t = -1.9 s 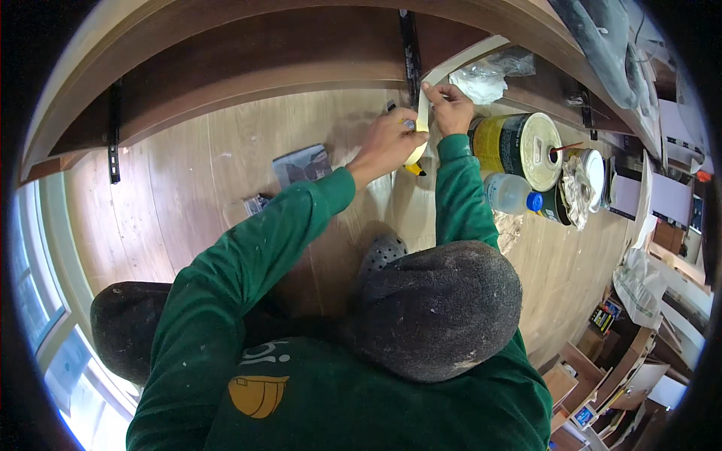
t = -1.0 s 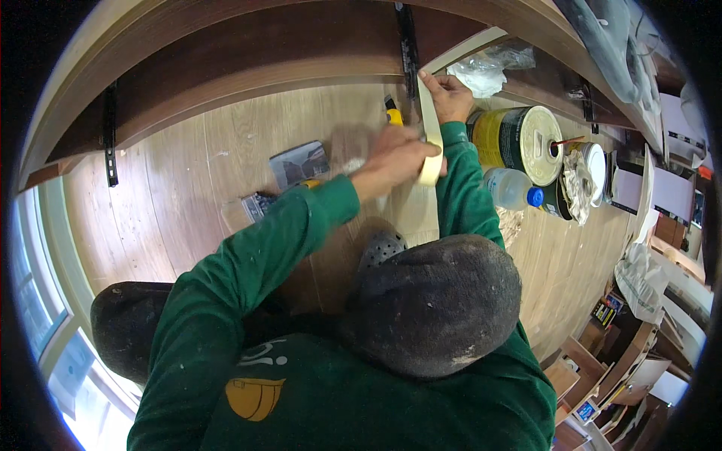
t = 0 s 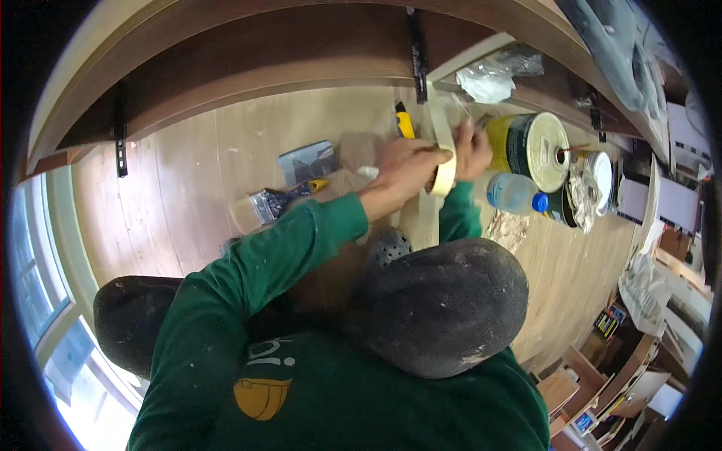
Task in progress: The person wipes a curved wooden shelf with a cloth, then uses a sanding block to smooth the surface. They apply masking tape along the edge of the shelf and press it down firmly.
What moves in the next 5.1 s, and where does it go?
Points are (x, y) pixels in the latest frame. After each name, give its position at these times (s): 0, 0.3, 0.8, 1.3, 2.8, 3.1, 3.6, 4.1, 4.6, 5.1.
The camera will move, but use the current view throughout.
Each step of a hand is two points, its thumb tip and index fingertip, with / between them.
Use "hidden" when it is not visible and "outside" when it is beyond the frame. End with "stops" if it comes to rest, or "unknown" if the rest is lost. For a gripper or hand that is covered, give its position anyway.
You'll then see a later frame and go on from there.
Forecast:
roll of masking tape: (444, 173) (439, 164) (432, 161) (435, 212) hidden hidden hidden (420, 174) (420, 171) (432, 153)
yellow and black utility knife: (404, 123) (408, 122) (492, 153) (494, 113) (410, 156) (410, 156) (410, 156) (410, 156) (445, 177) (488, 207)
left hand: (447, 153)/(444, 157) (449, 145)/(448, 156) (443, 142)/(442, 149) (446, 196)/(438, 195) (429, 187)/(421, 183) (428, 183)/(420, 183) (430, 180)/(421, 180) (430, 168)/(425, 163) (432, 162)/(424, 155) (441, 149)/(433, 145)
right hand: (465, 120)/(459, 125) (422, 141)/(427, 143) (503, 173)/(503, 153) (504, 126)/(509, 115) (424, 82)/(423, 86) (420, 81)/(421, 84) (420, 79)/(421, 82) (426, 78)/(436, 89) (423, 164)/(431, 157) (487, 233)/(493, 219)

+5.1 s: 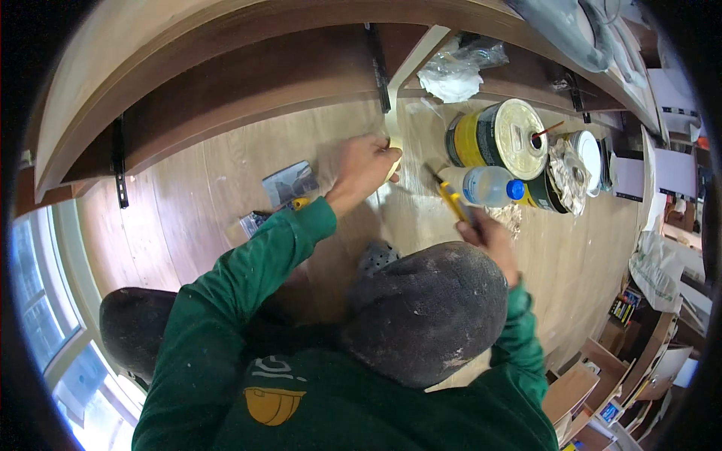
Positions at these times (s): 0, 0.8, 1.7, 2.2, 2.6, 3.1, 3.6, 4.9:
roll of masking tape: (394, 158) (391, 166) (394, 146) (426, 184) (267, 187) (214, 194) (217, 189) (232, 172)
yellow and black utility knife: (452, 198) (415, 90) (411, 93) (410, 116) (387, 175) stops
left hand: (401, 152)/(395, 150) (396, 167)/(391, 164) (407, 156)/(396, 140) (446, 208)/(441, 191) (266, 201)/(264, 185) (212, 199)/(213, 195) (217, 200)/(218, 189) (167, 195)/(159, 181)
right hand: (461, 226)/(467, 211) (435, 101)/(418, 84) (431, 102)/(414, 85) (430, 124)/(413, 116) (417, 121)/(392, 102) (405, 96)/(395, 88) (225, 190)/(237, 188) (233, 179)/(239, 182)

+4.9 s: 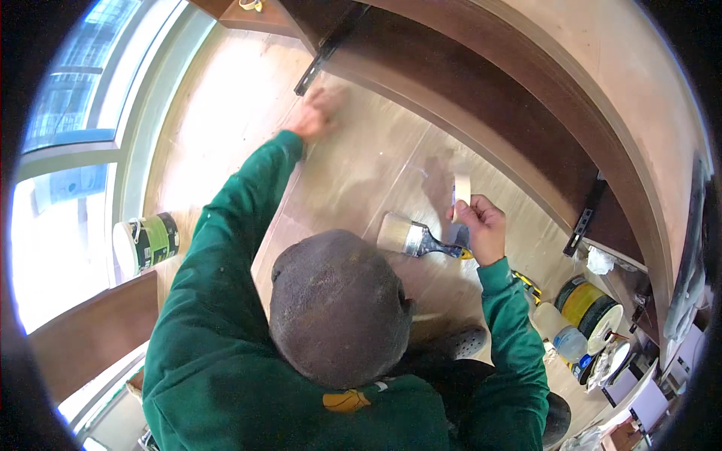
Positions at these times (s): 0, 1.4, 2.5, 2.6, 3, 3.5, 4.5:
roll of masking tape: (461, 194) (504, 216) (544, 197) (544, 197) (545, 197) (545, 195) (557, 212)
left hand: (340, 117)/(345, 99) (318, 100)/(320, 102) (318, 81)/(309, 86) (319, 80)/(308, 87) (315, 83)/(312, 86) (317, 82)/(309, 86) (333, 80)/(320, 73)
right hand: (460, 202)/(457, 206) (493, 219)/(498, 202) (532, 199)/(529, 181) (531, 199)/(528, 181) (531, 197)/(531, 181) (533, 197)/(531, 179) (561, 232)/(541, 195)

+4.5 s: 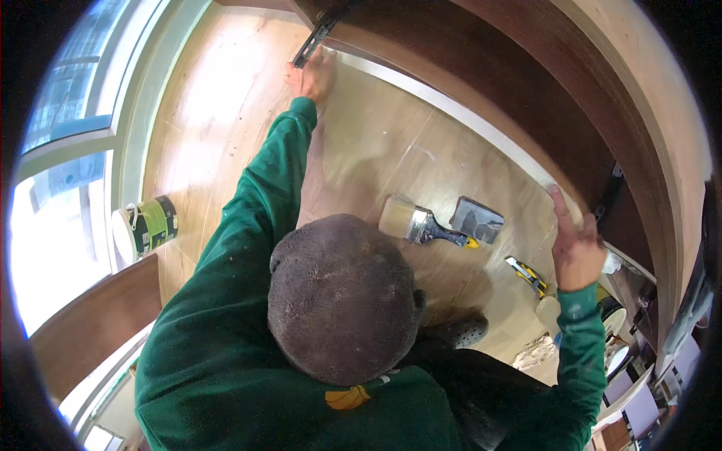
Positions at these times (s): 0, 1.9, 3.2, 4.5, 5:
roll of masking tape: (571, 209) (537, 185) (538, 183) (537, 181) (531, 179)
left hand: (335, 55)/(321, 48) (348, 60)/(316, 43) (427, 123)/(421, 95) (416, 115)/(394, 77) (418, 118)/(402, 83)
right hand: (572, 229)/(555, 189) (525, 193)/(523, 176) (530, 192)/(525, 173) (527, 194)/(524, 173) (517, 189)/(519, 174)

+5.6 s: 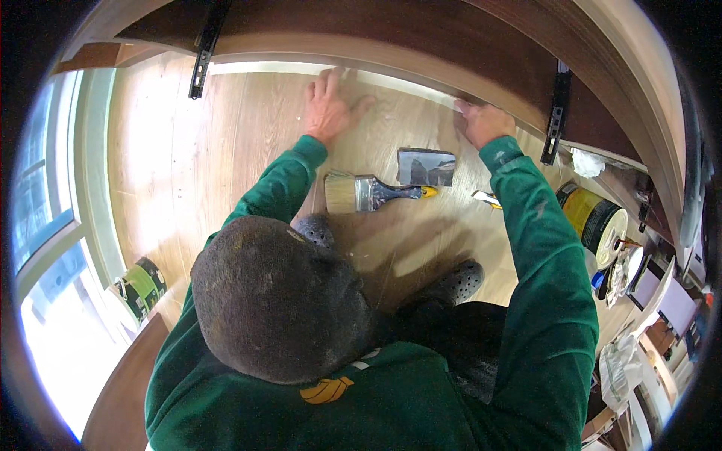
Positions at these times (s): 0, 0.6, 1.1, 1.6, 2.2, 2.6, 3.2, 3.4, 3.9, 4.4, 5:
roll of masking tape: (473, 104) (469, 105) (467, 101) (467, 102) (466, 102) (464, 102) (424, 95) (451, 123) (439, 129) (439, 129) (534, 177)
left hand: (368, 99)/(352, 67) (365, 97)/(353, 69) (365, 97)/(351, 70) (365, 97)/(352, 69) (440, 138)/(429, 97) (399, 114)/(389, 78) (418, 134)/(429, 98) (423, 129)/(432, 96) (414, 121)/(429, 97) stops
right hand: (463, 118)/(459, 104) (461, 114)/(463, 111) (461, 109)/(464, 112) (460, 108)/(463, 110) (459, 109)/(462, 110) (459, 113)/(462, 114) (440, 115)/(436, 93) (477, 160)/(474, 128) (470, 189)/(469, 169) (443, 166)/(460, 143) (531, 184)/(536, 178)

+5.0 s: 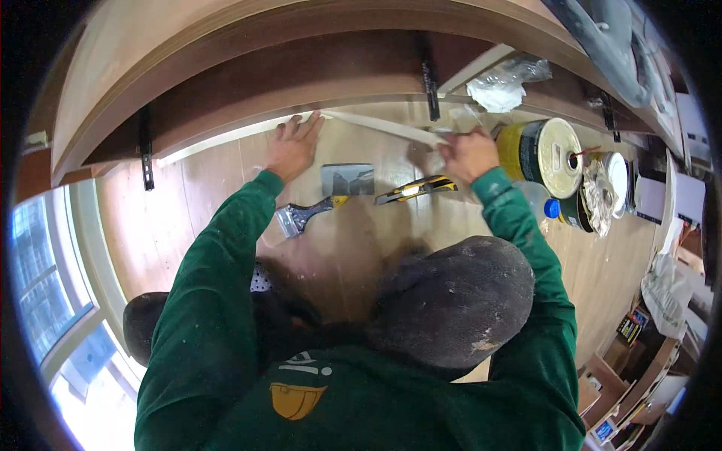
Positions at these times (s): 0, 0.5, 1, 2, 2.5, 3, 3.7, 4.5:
roll of masking tape: (449, 140) (462, 110) (457, 104) stops
left hand: (313, 141)/(319, 118) (316, 142)/(322, 117) (317, 142)/(322, 118) (407, 145)/(399, 114) (407, 143)/(399, 112) (407, 142)/(399, 112) (403, 136)/(396, 107) (297, 143)/(295, 122)
right hand: (439, 148)/(447, 139) (450, 108)/(458, 109) (444, 106)/(464, 105) stops

